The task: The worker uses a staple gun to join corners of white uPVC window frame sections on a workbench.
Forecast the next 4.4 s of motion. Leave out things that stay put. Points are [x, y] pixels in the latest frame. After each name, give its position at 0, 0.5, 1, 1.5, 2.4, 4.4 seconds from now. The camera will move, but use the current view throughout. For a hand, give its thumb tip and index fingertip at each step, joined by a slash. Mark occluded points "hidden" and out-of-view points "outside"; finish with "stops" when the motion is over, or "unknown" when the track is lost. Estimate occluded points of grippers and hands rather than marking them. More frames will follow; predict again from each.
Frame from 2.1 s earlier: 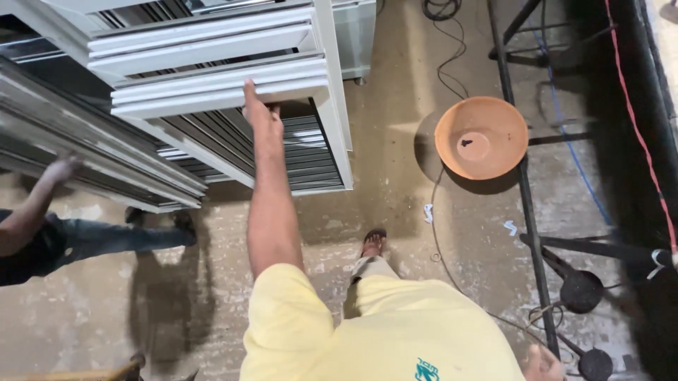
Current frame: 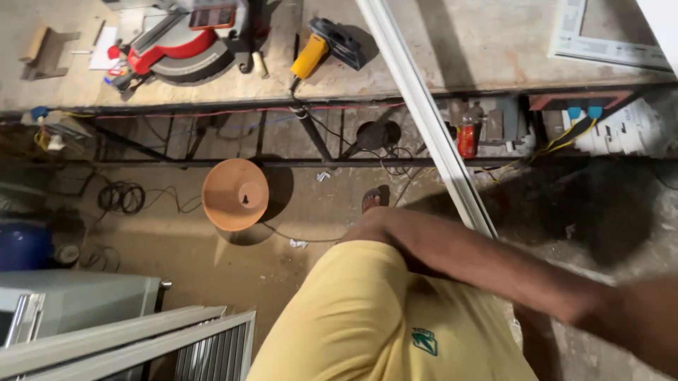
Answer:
white uPVC window frame: [551, 90] outside outside outside [417, 50] [417, 50]
white uPVC window frame: [614, 23] [614, 23] [614, 23] [614, 23] [505, 45] [167, 73]
left hand: outside [621, 122]/[624, 78] [535, 13]/outside [387, 108]/[386, 86] [443, 24]/[461, 37] [191, 82]/[170, 78]
right hand: [601, 257]/[601, 221] [428, 79]/[437, 57] [446, 89]/[457, 82] [541, 128]/[538, 133] [525, 62]/[534, 73] unknown

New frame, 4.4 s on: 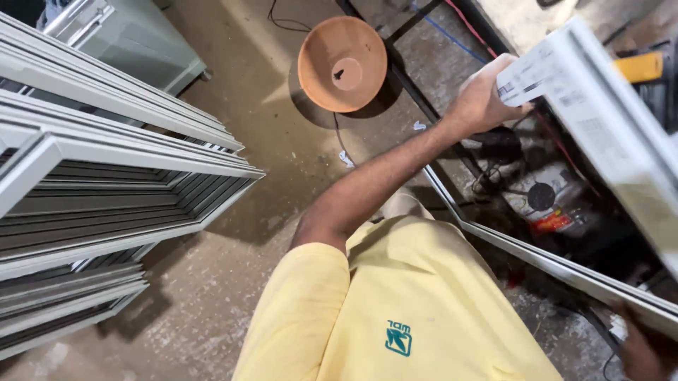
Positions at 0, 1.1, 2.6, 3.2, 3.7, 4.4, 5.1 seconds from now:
white uPVC window frame: [632, 176] [632, 176] [632, 176] [632, 176] [632, 176] outside outside
white uPVC window frame: [572, 201] outside outside outside stops
yellow and grey corded power tool: [646, 68] [646, 68] [646, 68] [517, 12] [496, 64] [423, 275] [513, 206]
left hand: [528, 105]/[519, 66] outside outside [491, 7]/outside [512, 43]/[527, 34] [555, 106]/[592, 120] [638, 151]/[641, 150]

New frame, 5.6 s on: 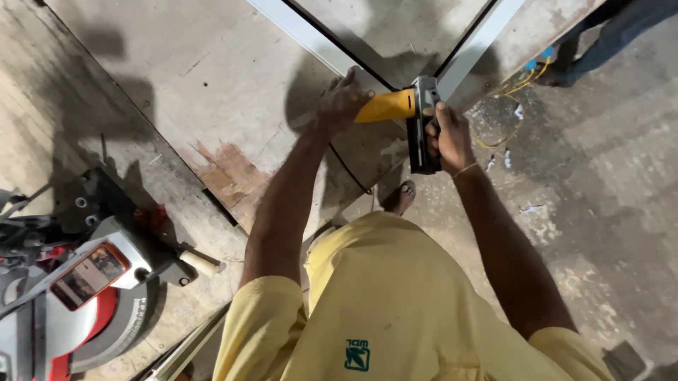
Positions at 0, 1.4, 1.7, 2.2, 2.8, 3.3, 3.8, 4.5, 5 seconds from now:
white uPVC window frame: [392, 21] [392, 21] [392, 21] [392, 21] [392, 21] [392, 21] [392, 21] [382, 51] [293, 71]
yellow and grey corded power tool: [408, 111] [412, 121] [414, 116] [414, 122] [414, 132] [414, 140] [416, 129] [480, 190] [504, 186]
left hand: [363, 102]/[376, 94] [406, 125]/[408, 103] [406, 128]/[407, 97] [404, 127]/[407, 106] [408, 146]/[406, 125] [410, 164]/[408, 139] [407, 147]/[408, 118] [384, 125]/[387, 136] [239, 197]/[241, 191]
right hand: [441, 105]/[427, 114] [446, 99]/[435, 117] [447, 99]/[436, 116] [446, 99]/[436, 117] [445, 99]/[436, 117] [445, 99]/[436, 117] [447, 100]/[437, 119] [503, 185]/[498, 201] [511, 192]/[517, 201]

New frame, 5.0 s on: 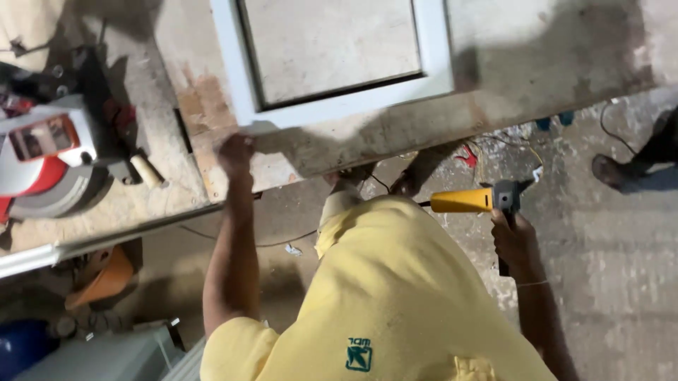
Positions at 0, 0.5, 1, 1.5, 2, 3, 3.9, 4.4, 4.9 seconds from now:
white uPVC window frame: [331, 37] [257, 56] [285, 68] [302, 73] [302, 73] [302, 73] [287, 73] [278, 74] [272, 92]
yellow and grey corded power tool: [487, 205] [354, 115] [335, 100] [345, 114] [330, 100] [346, 118] [436, 99] [434, 96] [403, 102]
left hand: [238, 140]/[242, 136] [311, 119]/[296, 109] [309, 103]/[295, 110] [363, 128]/[340, 107] [338, 102]/[310, 85] [367, 136]/[339, 111] [334, 112]/[330, 92] [330, 106]/[316, 92] [399, 130]/[374, 113]
right hand: [491, 213]/[494, 223] [381, 93]/[384, 113] [338, 74]/[350, 91] [328, 72]/[341, 88] [326, 73]/[340, 88] [326, 75]/[341, 92] [460, 70]/[465, 89] [458, 66]/[460, 88] [416, 84]/[425, 101]

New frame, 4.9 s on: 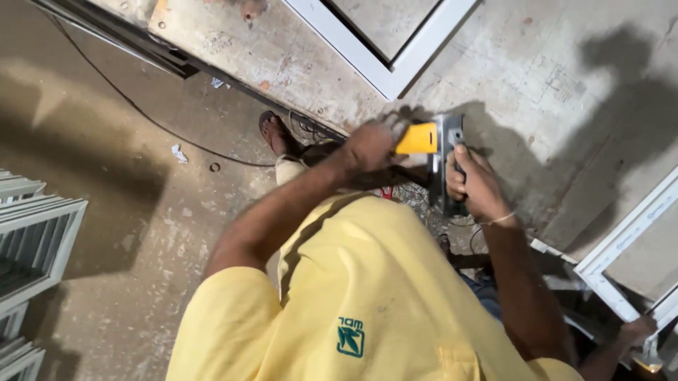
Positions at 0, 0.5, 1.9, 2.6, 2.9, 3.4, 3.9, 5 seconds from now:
white uPVC window frame: [381, 19] [381, 19] outside outside outside [367, 21] stops
yellow and grey corded power tool: [434, 146] [402, 82] [451, 167] [437, 165] [440, 172] [412, 125] [394, 82] [396, 77]
left hand: [407, 160]/[403, 125] [371, 90]/[363, 57] [363, 77]/[370, 63] outside outside [375, 145]/[376, 102] [360, 94]/[349, 59] [388, 82]/[384, 55]
right hand: [460, 147]/[451, 164] [434, 72]/[423, 93] [488, 172]/[476, 185] [467, 173]/[453, 185] [470, 177]/[456, 189] [444, 123]/[431, 141] [425, 65]/[416, 90] [425, 62]/[416, 86]

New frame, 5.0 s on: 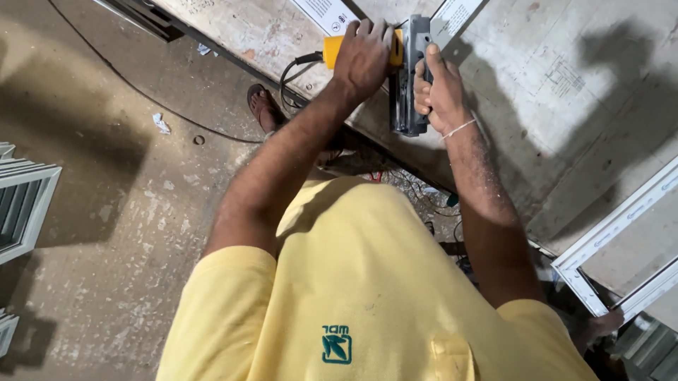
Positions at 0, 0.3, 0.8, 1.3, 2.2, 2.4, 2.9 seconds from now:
white uPVC window frame: [392, 11] [392, 11] [392, 11] [392, 11] outside outside outside
yellow and grey corded power tool: [398, 61] [396, 99] [397, 68] [395, 65] [427, 176] [443, 206] [403, 232]
left hand: [389, 67]/[386, 36] [387, 123]/[385, 97] [380, 70]/[383, 44] [388, 71]/[384, 43] [332, 56]/[322, 8] [293, 16]/outside [333, 77]/[343, 41]
right hand: [432, 46]/[421, 72] [430, 48]/[418, 75] [431, 48]/[418, 76] [432, 51]/[422, 78] [452, 182]/[440, 197] [454, 215]/[444, 225] [409, 244]/[397, 252]

